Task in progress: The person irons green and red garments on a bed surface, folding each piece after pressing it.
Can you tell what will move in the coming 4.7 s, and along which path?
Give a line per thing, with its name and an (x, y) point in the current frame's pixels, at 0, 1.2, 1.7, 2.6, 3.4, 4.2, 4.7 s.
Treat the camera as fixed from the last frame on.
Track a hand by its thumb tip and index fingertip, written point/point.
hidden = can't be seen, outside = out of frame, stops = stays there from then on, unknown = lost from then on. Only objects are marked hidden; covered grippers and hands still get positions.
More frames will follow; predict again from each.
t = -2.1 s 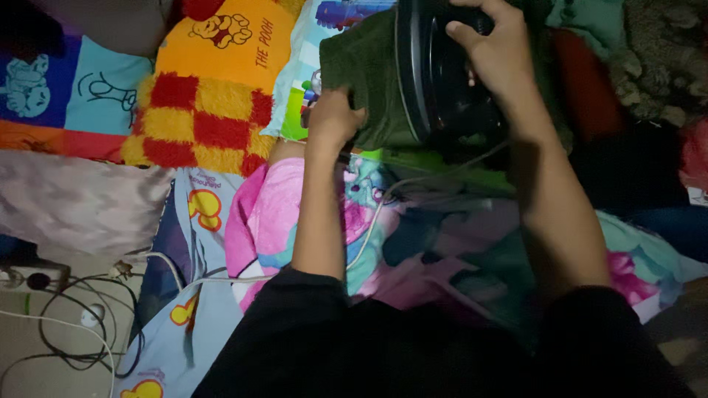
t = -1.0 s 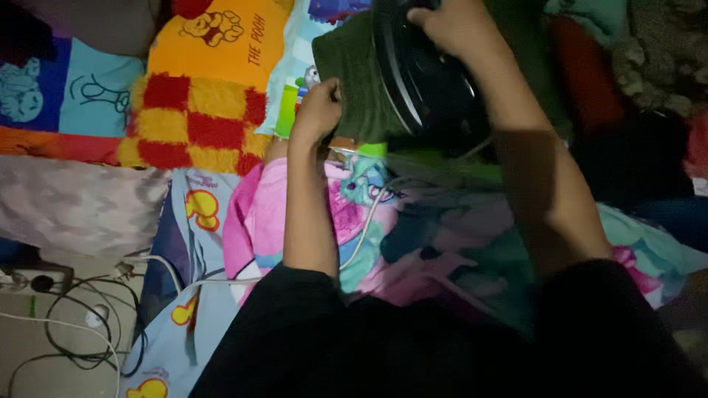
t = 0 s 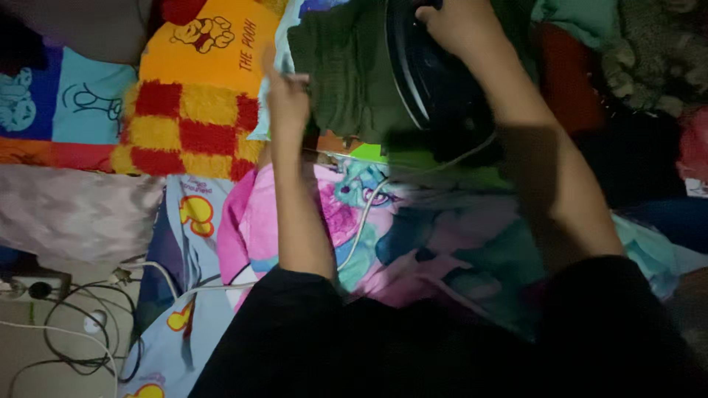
black clothes iron: (440, 66) (482, 72) (524, 72) (577, 102) (579, 86) (464, 82) (502, 83)
dark green garment: (365, 69) (370, 63) (369, 70) (359, 64) (355, 46) (347, 52) (347, 52)
left hand: (297, 79)/(283, 53) (346, 80)/(324, 33) (334, 90)/(315, 45) (418, 86)/(416, 68) (409, 71)/(402, 64) (403, 110)/(414, 72) (393, 97)/(406, 78)
right hand: (423, 14)/(431, 4) (478, 20)/outside (531, 31)/(544, 6) (570, 139)/(600, 137) (572, 116)/(614, 101) (458, 26)/(468, 3) (510, 20)/(518, 8)

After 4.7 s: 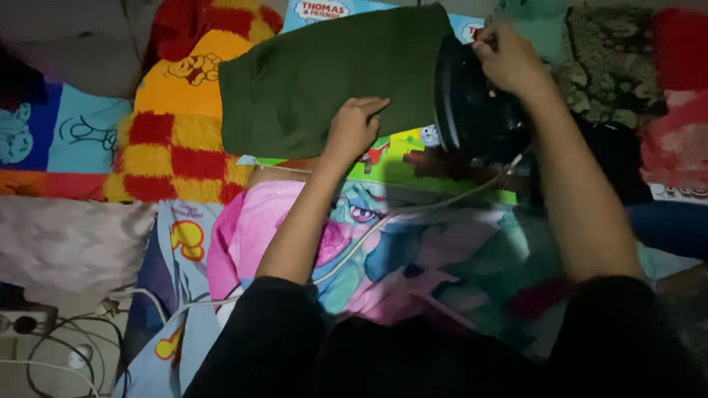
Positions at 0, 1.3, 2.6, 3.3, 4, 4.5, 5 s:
black clothes iron: (476, 102) (459, 97) (528, 122) (524, 149) stops
dark green garment: (332, 80) (342, 84) (340, 78) (337, 78) (322, 77) (304, 78) (307, 74)
left hand: (376, 118)/(387, 101) (379, 116)/(381, 94) (393, 124)/(388, 98) (383, 106)/(376, 101) (342, 98)/(358, 93) (324, 115)/(333, 96) (276, 112)/(241, 78)
right hand: (476, 47)/(483, 36) (453, 59)/(462, 33) (520, 154)/(544, 155) (417, 116)/(430, 100) (361, 121)/(356, 85) (343, 132)/(313, 96) (337, 131)/(305, 98)

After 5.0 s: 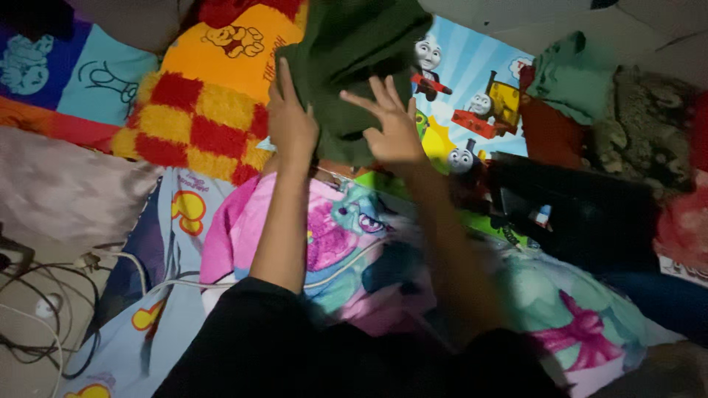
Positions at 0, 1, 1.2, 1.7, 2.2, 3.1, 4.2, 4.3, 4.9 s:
black clothes iron: (555, 197) (555, 197) (555, 197) (555, 197) (555, 197) (544, 198) (540, 177) stops
dark green garment: (352, 72) (376, 92) (390, 90) (448, 62) (464, 60) (481, 50) (472, 65) stops
red garment: (225, 10) (225, 10) (225, 10) (225, 10) (225, 10) (225, 10) (225, 10) (225, 10) outside
left hand: (311, 104)/(281, 62) (360, 109)/(314, 53) (356, 95)/(352, 65) (415, 60)/(418, 29) (431, 42)/(435, 13) (434, 36)/(437, 9) (356, 70)/(351, 44) (338, 68)/(332, 41) (208, 22)/outside
right hand: (371, 136)/(346, 96) (351, 71)/(352, 38) (366, 63)/(371, 29) (435, 67)/(452, 31) (453, 62)/(473, 34) (519, 221)/(529, 217) (510, 220)/(544, 210) (463, 180)/(486, 167) (207, 15)/outside

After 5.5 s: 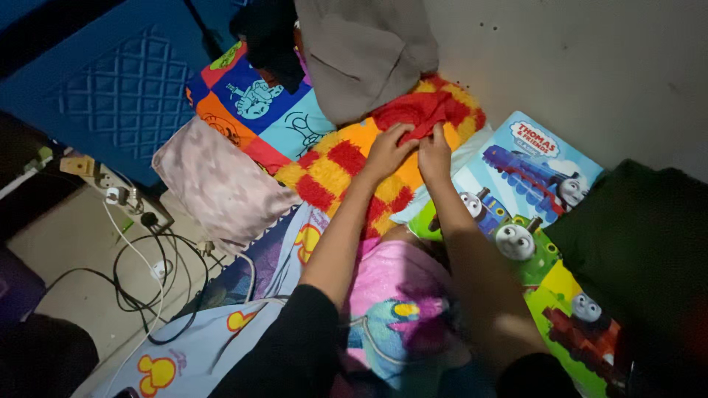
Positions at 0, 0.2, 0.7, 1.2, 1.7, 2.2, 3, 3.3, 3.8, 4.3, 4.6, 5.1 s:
red garment: (414, 114) (428, 120) (581, 236) (592, 291) (648, 335) (606, 332) (674, 351) (652, 345) (608, 320) (637, 362) (619, 353) (589, 382)
left hand: (416, 142)/(412, 130) (431, 152)/(426, 138) (567, 230)/(559, 214) (630, 293)/(641, 286) outside (615, 356)/(633, 361) (532, 277)/(524, 257) (565, 379)/(586, 358) (601, 309)/(626, 298) (607, 336)/(643, 314) (636, 359)/(625, 328) outside
right hand: (420, 137)/(428, 126) (444, 144)/(440, 133) (592, 236)/(602, 220) (606, 315)/(603, 298) (581, 305)/(583, 286) (560, 325)/(565, 304) (694, 387)/outside (703, 343)/outside (589, 320)/(593, 309) (683, 354)/(705, 342) (606, 355)/(617, 324) (538, 336)/(537, 311)

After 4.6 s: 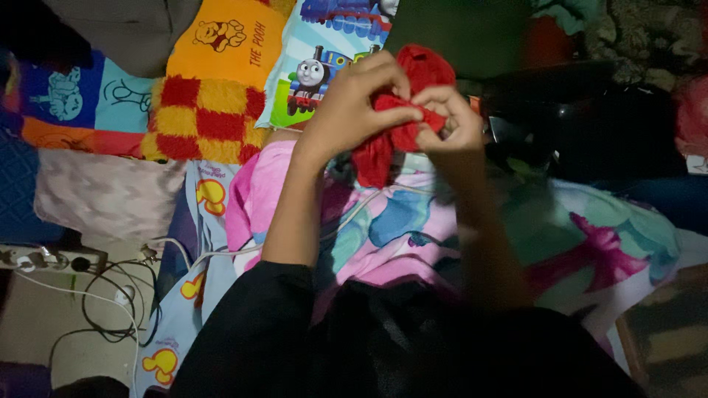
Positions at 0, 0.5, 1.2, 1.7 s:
red garment: (404, 116) (401, 155) (438, 173) (399, 126)
left hand: (417, 113)/(401, 93) (496, 260)/(497, 248) (404, 150)/(412, 151) (304, 115)/(316, 101)
right hand: (420, 128)/(416, 96) (371, 146)/(364, 126) (396, 144)/(393, 131) (507, 120)/(511, 93)

